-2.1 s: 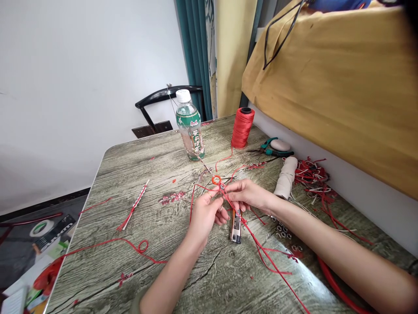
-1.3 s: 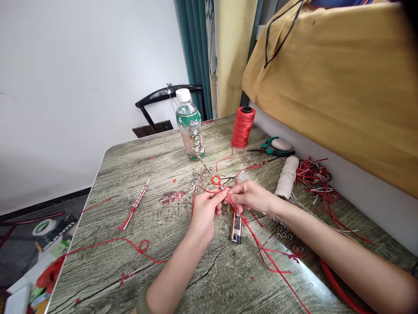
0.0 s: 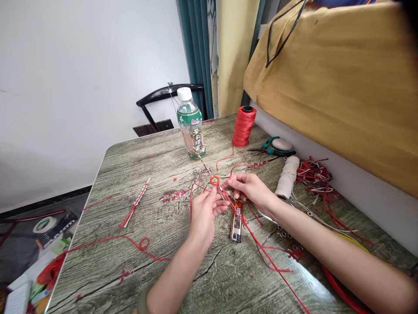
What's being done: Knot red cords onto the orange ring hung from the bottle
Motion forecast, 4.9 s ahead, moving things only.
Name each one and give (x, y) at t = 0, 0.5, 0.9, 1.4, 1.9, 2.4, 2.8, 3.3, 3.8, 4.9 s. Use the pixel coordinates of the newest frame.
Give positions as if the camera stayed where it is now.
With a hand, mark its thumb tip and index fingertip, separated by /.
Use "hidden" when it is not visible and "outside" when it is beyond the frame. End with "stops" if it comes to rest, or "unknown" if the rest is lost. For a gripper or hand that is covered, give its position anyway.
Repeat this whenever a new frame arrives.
left hand: (219, 188)/(220, 191) (215, 189)/(217, 190) (214, 189)/(216, 190) (216, 185)/(217, 190) (214, 184)/(217, 189) (213, 184)/(218, 189) (215, 184)/(218, 186) (212, 184)/(217, 186) (217, 186)/(222, 192) (222, 186)/(225, 192)
right hand: (226, 181)/(227, 187) (229, 179)/(231, 183) (231, 177)/(233, 181) (229, 179)/(232, 187) (228, 188)/(226, 192) (225, 197)/(217, 190) (225, 189)/(220, 195) (226, 193)/(216, 192) (225, 190)/(219, 197) (230, 178)/(229, 184)

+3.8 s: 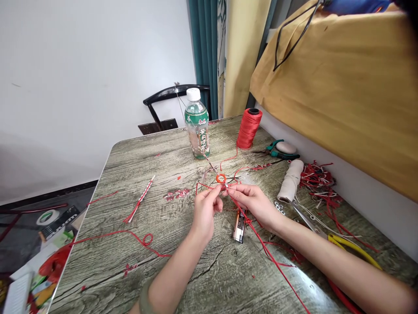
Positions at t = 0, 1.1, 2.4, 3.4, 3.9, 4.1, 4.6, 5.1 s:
left hand: (222, 186)/(226, 192) (227, 186)/(229, 192) (218, 184)/(220, 189) (218, 186)/(220, 191) (220, 191)/(220, 198) (208, 185)/(210, 188) (163, 190)/(164, 185) (105, 201)/(100, 198)
right hand: (230, 190)/(223, 196) (235, 178)/(233, 185) (238, 182)/(237, 183) (238, 183)/(239, 184) (237, 183)/(239, 184) (241, 179)/(243, 181) (274, 151)/(270, 149) (314, 145)/(309, 140)

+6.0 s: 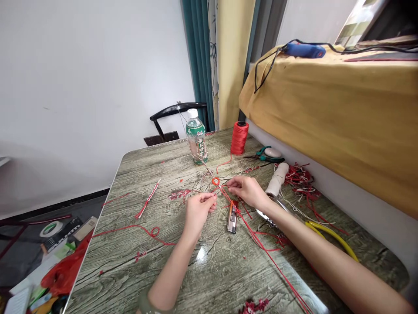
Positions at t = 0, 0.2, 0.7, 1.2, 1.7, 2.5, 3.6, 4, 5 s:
left hand: (218, 197)/(217, 196) (219, 196)/(220, 195) (221, 196)/(220, 193) (223, 195)/(217, 192) (223, 193)/(217, 189) (223, 193)/(220, 190) (222, 191)/(217, 187) (222, 191)/(216, 187) (221, 191)/(219, 191)
right hand: (230, 190)/(228, 188) (231, 191)/(229, 188) (229, 193)/(227, 190) (227, 192)/(225, 190) (227, 192)/(220, 185) (225, 192)/(224, 184) (227, 192)/(226, 190) stops

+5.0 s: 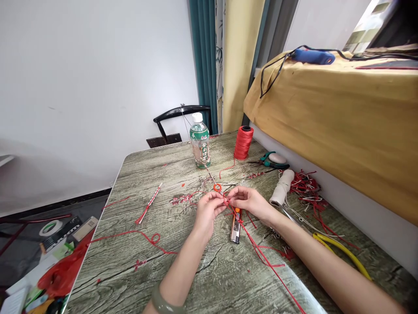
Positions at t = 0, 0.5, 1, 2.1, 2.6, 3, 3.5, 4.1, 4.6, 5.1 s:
left hand: (224, 199)/(222, 198) (225, 198)/(222, 196) (227, 200)/(221, 198) (228, 200)/(222, 198) (226, 202)/(224, 202) (227, 205)/(220, 202) (228, 205)/(220, 201) (229, 204)/(222, 201) (209, 218)/(211, 222) (210, 201)/(215, 202)
right hand: (231, 203)/(228, 197) (234, 199)/(232, 198) (232, 200)/(232, 197) (233, 197)/(233, 197) (235, 194)/(235, 194) (234, 197)/(233, 196) (230, 200)/(227, 201) (233, 199)/(229, 201) (239, 205)/(235, 212) (244, 220)/(238, 224)

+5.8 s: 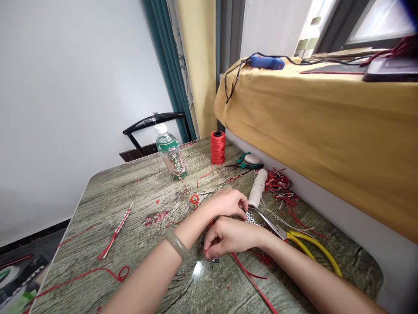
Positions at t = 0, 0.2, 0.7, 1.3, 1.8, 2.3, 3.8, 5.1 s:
small silver ring bead: hidden hidden hidden (244, 200) (182, 203) (199, 211) (197, 211) (193, 206)
left hand: (247, 219)/(248, 212) (252, 221)/(248, 214) (245, 206)/(246, 207) (245, 198)/(246, 200) (180, 206)/(181, 199) (199, 215)/(198, 211) (196, 212)/(193, 209) (191, 210)/(194, 205)
right hand: (208, 258)/(203, 258) (209, 262)/(203, 262) (208, 261)/(203, 262) (207, 259)/(204, 260) (207, 212)/(199, 209) (209, 204)/(207, 204) (205, 218)/(203, 217) (209, 201)/(206, 203)

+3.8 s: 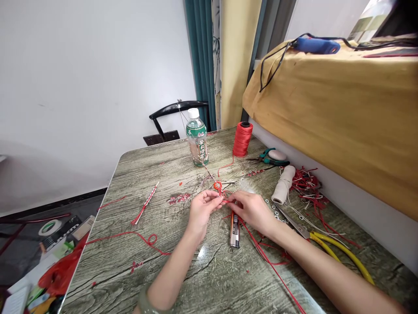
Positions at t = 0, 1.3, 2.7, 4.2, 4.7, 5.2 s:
left hand: (223, 198)/(219, 195) (218, 195)/(221, 191) (219, 197)/(220, 191) (227, 203)/(228, 201) (215, 229)/(219, 221) (213, 199)/(216, 198)
right hand: (230, 205)/(227, 204) (237, 189)/(233, 191) (234, 195)/(230, 198) (230, 205)/(225, 202) (232, 211)/(227, 213) (233, 209)/(228, 210)

